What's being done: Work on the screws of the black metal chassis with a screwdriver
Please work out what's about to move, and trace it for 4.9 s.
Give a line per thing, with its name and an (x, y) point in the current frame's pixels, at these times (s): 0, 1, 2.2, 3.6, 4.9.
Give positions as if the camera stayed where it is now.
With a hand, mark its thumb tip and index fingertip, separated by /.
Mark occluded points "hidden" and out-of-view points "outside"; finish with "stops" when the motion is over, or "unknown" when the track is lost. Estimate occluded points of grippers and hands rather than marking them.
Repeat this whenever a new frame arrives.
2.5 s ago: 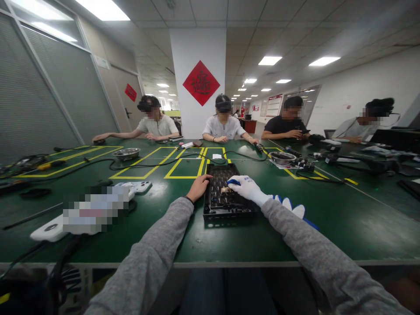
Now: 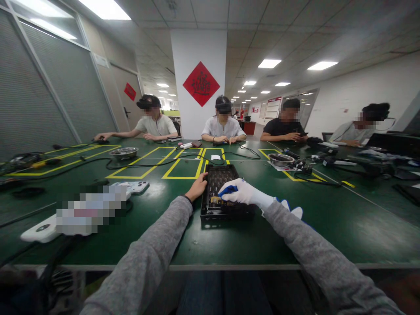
small brass-colored metal part: (216, 199) (216, 209) stops
right hand: (224, 199)/(220, 195) (224, 209)/(222, 207) stops

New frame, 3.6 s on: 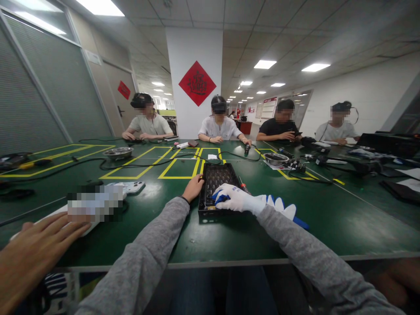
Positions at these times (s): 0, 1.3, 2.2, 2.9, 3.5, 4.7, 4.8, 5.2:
spare white and blue work glove: (283, 209) (283, 209) (283, 209) (283, 209) (283, 209) (283, 209) (279, 229) (302, 232)
right hand: (218, 208)/(217, 207) (219, 207)/(216, 205) (218, 205)/(217, 205) (218, 206)/(217, 206) (218, 206)/(218, 206) (268, 168)/(255, 178) (272, 177)/(258, 187) (257, 165)/(248, 174)

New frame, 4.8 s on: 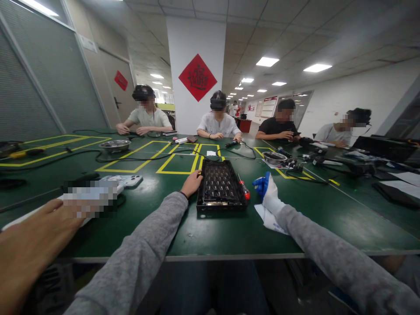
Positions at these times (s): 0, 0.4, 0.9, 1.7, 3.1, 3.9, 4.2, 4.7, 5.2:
spare white and blue work glove: (281, 222) (302, 226) stops
left hand: (202, 176)/(203, 170) (202, 174)/(203, 170) (201, 173)/(203, 170) (201, 173)/(203, 171) (218, 179)/(216, 181) (211, 172)/(211, 175) (214, 175)/(214, 177) (215, 178)/(215, 179) unknown
right hand: (271, 174)/(258, 183) (257, 162)/(249, 170) (216, 185)/(215, 184) (218, 184)/(218, 184) (220, 182)/(218, 163) (220, 179)/(223, 178) (220, 176)/(220, 175) (219, 178)/(219, 177) (212, 192)/(213, 191)

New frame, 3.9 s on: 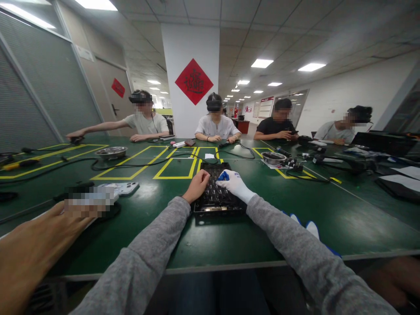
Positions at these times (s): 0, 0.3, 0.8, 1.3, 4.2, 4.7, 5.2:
red and black screwdriver: (243, 189) (243, 189) (243, 189) (243, 189) (244, 179) (254, 145) (222, 153)
right hand: (219, 182)/(221, 181) (218, 179)/(218, 179) (218, 181)/(218, 180) (210, 196)/(212, 195) (249, 185)/(240, 185) (249, 162)/(247, 155) (224, 158)/(218, 160)

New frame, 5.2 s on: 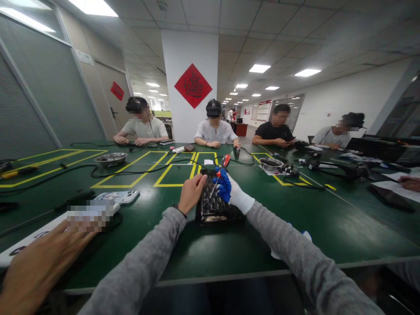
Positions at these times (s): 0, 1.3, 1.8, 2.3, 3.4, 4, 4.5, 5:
left hand: (209, 183)/(209, 192) (208, 192)/(212, 187) (217, 207)/(216, 206) (214, 201)/(216, 205) (214, 203)/(213, 205) (215, 204)/(214, 204) (214, 207)/(214, 208) (214, 207)/(213, 208)
right hand: (223, 171)/(217, 172) (222, 178)/(220, 179) (220, 181)/(222, 183) (221, 179)/(216, 179) stops

